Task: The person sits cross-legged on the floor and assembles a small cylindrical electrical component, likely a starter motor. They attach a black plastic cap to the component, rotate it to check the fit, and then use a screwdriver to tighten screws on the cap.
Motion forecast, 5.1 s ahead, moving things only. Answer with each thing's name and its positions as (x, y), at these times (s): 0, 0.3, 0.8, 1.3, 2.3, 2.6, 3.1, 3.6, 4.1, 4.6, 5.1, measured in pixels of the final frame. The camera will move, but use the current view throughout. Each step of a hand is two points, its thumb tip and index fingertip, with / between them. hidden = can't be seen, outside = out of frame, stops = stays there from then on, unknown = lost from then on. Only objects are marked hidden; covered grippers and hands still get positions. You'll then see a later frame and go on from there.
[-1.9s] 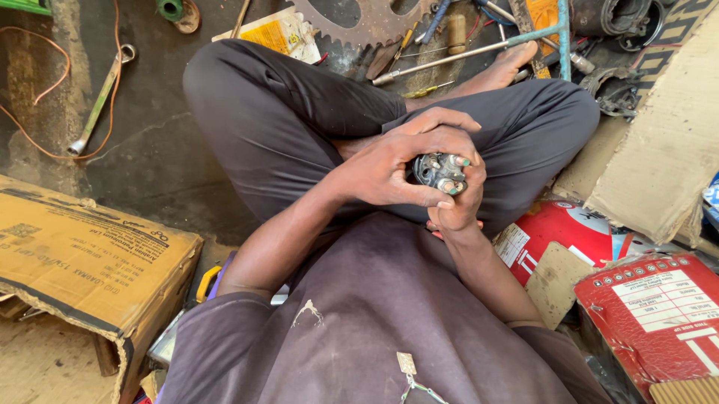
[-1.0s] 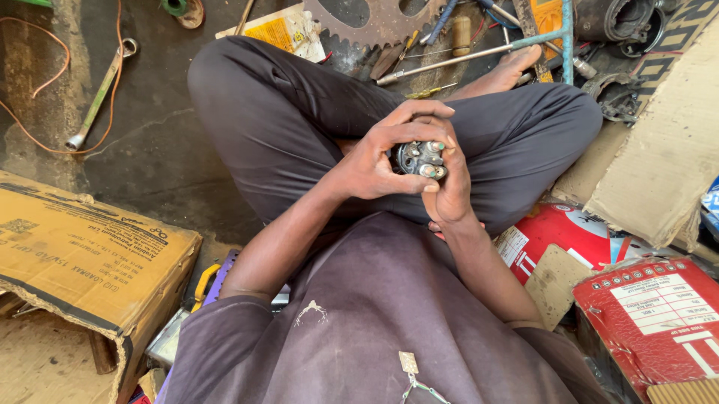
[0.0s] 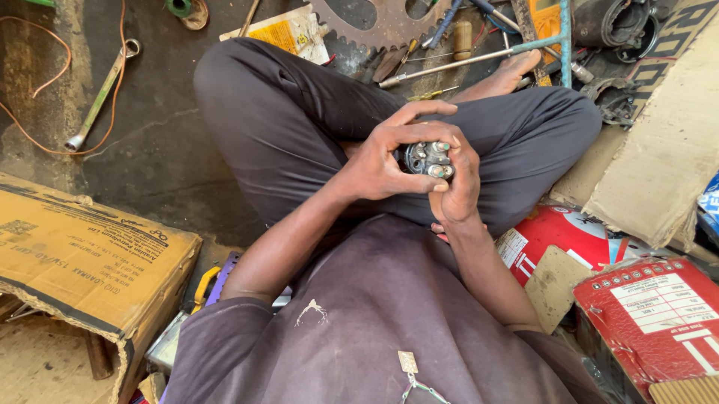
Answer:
cylindrical starter solenoid with black cap: (427, 159) (434, 158) (418, 156) (396, 149) (366, 80) (378, 82) (395, 128) (396, 146) stops
small metal screw: hidden hidden hidden hidden hidden hidden (447, 87) (452, 125) (424, 135) (431, 124) (425, 130)
left hand: (437, 189)/(450, 142) (447, 197)/(459, 131) (439, 178)/(448, 135) (418, 164)/(419, 127) (395, 106)/(382, 49) (410, 106)/(398, 48) (426, 154)/(423, 106) (422, 166)/(425, 122) (422, 168)/(422, 124) stops
right hand: (461, 149)/(430, 129) (469, 141)/(436, 126) (443, 154)/(429, 133) (427, 134)/(414, 120) outside outside (466, 73)/(472, 64) (457, 132)/(467, 120) (434, 135)/(433, 125) (439, 129)/(444, 111) (428, 130)/(428, 116)

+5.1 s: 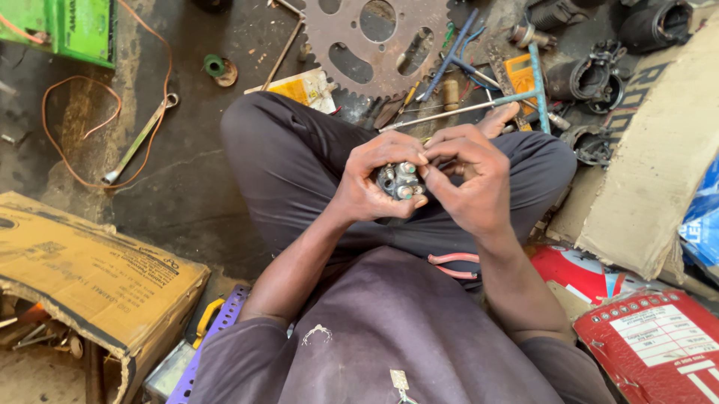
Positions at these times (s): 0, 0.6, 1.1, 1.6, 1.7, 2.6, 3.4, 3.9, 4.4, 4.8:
cylindrical starter solenoid with black cap: (400, 181) (401, 183) (430, 195) (440, 197) (440, 198) (374, 199) (357, 194) (341, 192) (370, 176) (448, 113)
small metal screw: (423, 167) (418, 172) (450, 184) (461, 187) (461, 186) (387, 194) (372, 187) (355, 185) (384, 170) hidden
small steel socket: hidden hidden hidden hidden hidden hidden hidden hidden (439, 105) (487, 165)
left hand: (420, 201)/(418, 161) (420, 204)/(419, 163) (450, 221)/(454, 172) (462, 224)/(471, 170) (463, 224)/(473, 169) (393, 212)/(395, 175) (375, 208)/(373, 172) (358, 205)/(356, 171) (387, 191)/(389, 151) (465, 143)/(479, 91)
right hand: (426, 168)/(426, 155) (403, 204)/(417, 143) (423, 194)/(449, 154) (438, 213)/(441, 183) (436, 206)/(441, 189) (383, 218)/(392, 182) (440, 95)/(439, 80) (431, 100)/(430, 87) (428, 111)/(428, 102) (497, 160)/(499, 157)

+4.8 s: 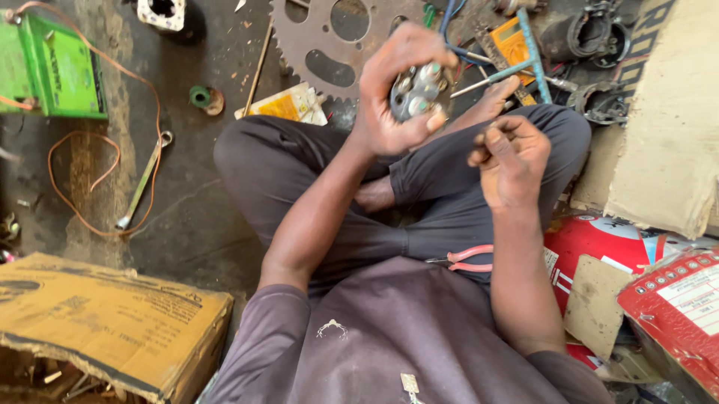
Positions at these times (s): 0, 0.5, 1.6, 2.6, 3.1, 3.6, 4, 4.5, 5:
cylindrical starter solenoid with black cap: (417, 92) (428, 120) (416, 120) (421, 117) (423, 120) (425, 115) (425, 115) (371, 76) (365, 65)
small steel socket: (481, 139) (491, 136) (445, 120) (444, 111) (451, 117) (451, 114) (454, 116) (396, 71) (387, 57)
red-handled pliers: (464, 260) (464, 260) (464, 260) (464, 260) (464, 260) (464, 260) (464, 260) (442, 256) (462, 115)
left hand: (441, 119)/(444, 61) (444, 152)/(458, 96) (433, 152)/(438, 92) (437, 145)/(439, 90) (440, 151)/(442, 93) (438, 143)/(443, 82) (442, 145)/(442, 81) (392, 103)/(379, 39) (388, 92)/(372, 24)
right hand: (490, 132)/(492, 129) (495, 133)/(509, 119) (446, 124)/(459, 106) (454, 117)/(457, 100) (450, 122)/(459, 98) (453, 115)/(463, 100) (459, 137)/(483, 103) (448, 267)/(447, 246) (463, 134)/(470, 102)

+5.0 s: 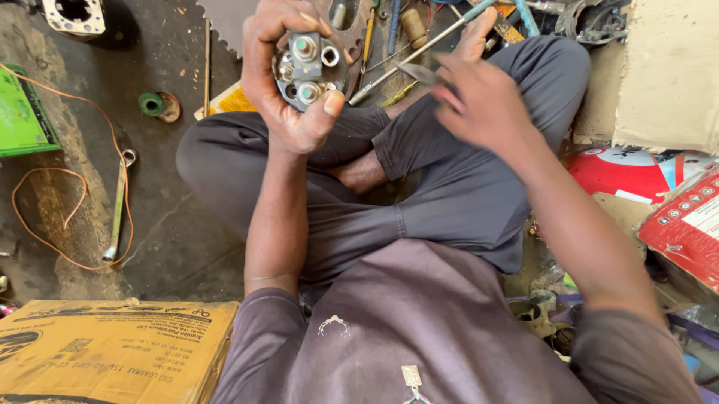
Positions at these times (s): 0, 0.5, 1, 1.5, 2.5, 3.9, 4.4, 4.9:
cylindrical starter solenoid with black cap: (308, 71) (325, 69) (259, 88) (285, 62) (294, 70) (342, 78) (350, 75) (354, 72)
small steel socket: (329, 55) (351, 53) (253, 73) (269, 40) (290, 48) (364, 65) (372, 64) (374, 60)
red-handled pliers: (438, 85) (390, 32) (413, 20) stops
ratchet wrench with extension bar: hidden hidden hidden hidden hidden (489, 49) (456, 99) (455, 94)
left hand: (339, 94)/(305, 22) (358, 86)/(323, 20) (274, 106)/(212, 34) (286, 74)/(233, 10) (309, 79)/(257, 18) (369, 98)/(345, 41) (374, 97)/(354, 37) (378, 93)/(358, 35)
right hand: (444, 105)/(443, 69) (413, 42)/(407, 16) (597, 94)/(592, 77) (443, 178)/(447, 164) (481, 60)/(483, 59) (483, 71)/outside (461, 101)/(441, 52) (458, 97)/(437, 46)

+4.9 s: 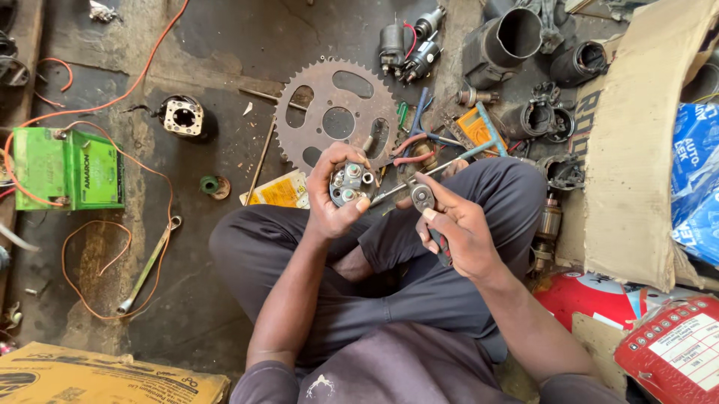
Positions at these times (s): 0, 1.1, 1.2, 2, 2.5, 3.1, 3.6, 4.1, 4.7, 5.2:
cylindrical starter solenoid with black cap: (352, 184) (366, 204) (367, 203) (372, 206) (374, 206) (374, 207) (381, 211) stops
small steel socket: (367, 178) (389, 199) (389, 198) (386, 204) (388, 199) (384, 199) (399, 203) (395, 208) stops
ratchet wrench with extension bar: (428, 212) (504, 220) (489, 226) (479, 195) (441, 191) (438, 183) (447, 184) (425, 200) (450, 208) (446, 209)
left hand: (367, 201)/(359, 161) (384, 222)/(377, 177) (384, 221)/(377, 177) (390, 225)/(385, 183) (390, 223)/(386, 183) (392, 226)/(389, 185) (395, 229)/(393, 190) (396, 234)/(393, 193) stops
right hand: (429, 214)/(417, 176) (485, 213)/(477, 201) (470, 221)/(462, 209) (470, 244)/(440, 224) (464, 222)/(426, 188) (464, 209)/(420, 182) (478, 223)/(444, 174) (460, 223)/(435, 188) (485, 228)/(429, 189) (463, 240)/(432, 190)

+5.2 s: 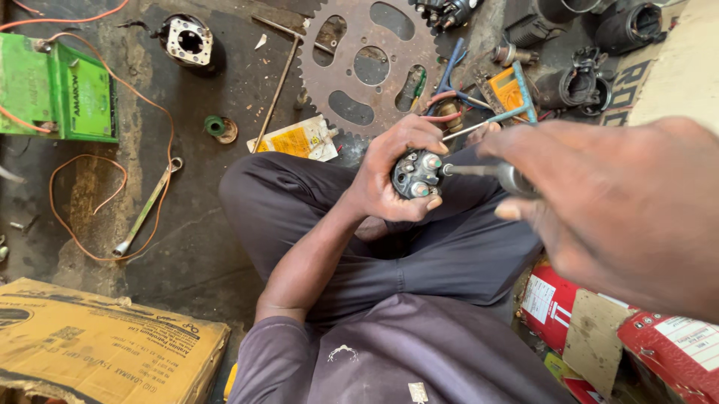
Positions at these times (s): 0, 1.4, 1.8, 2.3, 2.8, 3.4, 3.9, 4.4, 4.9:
cylindrical starter solenoid with black cap: (418, 175) (420, 179) (415, 161) (411, 148) (412, 146) (410, 149) (413, 150) stops
small steel socket: (446, 169) (450, 172) (443, 152) (440, 140) (450, 139) (439, 140) (441, 144) (441, 145) (446, 149)
ratchet wrench with extension bar: (512, 177) (537, 200) (517, 161) (496, 143) (471, 138) (459, 139) (469, 142) (494, 141) (541, 112)
left hand: (433, 201)/(440, 152) (440, 201)/(434, 150) (437, 181)/(430, 132) (430, 169)/(423, 122) (431, 166)/(425, 121) (429, 167)/(422, 120) (430, 171)/(424, 125) (430, 174)/(428, 129) (431, 174)/(430, 130)
right hand: (527, 215)/(500, 153) (548, 234)/(519, 170) (512, 194)/(493, 137) (518, 187)/(480, 130) (504, 154)/(471, 115) (503, 158)/(466, 94) (497, 166)/(469, 113) (530, 157)/(506, 124) (527, 163)/(506, 135)

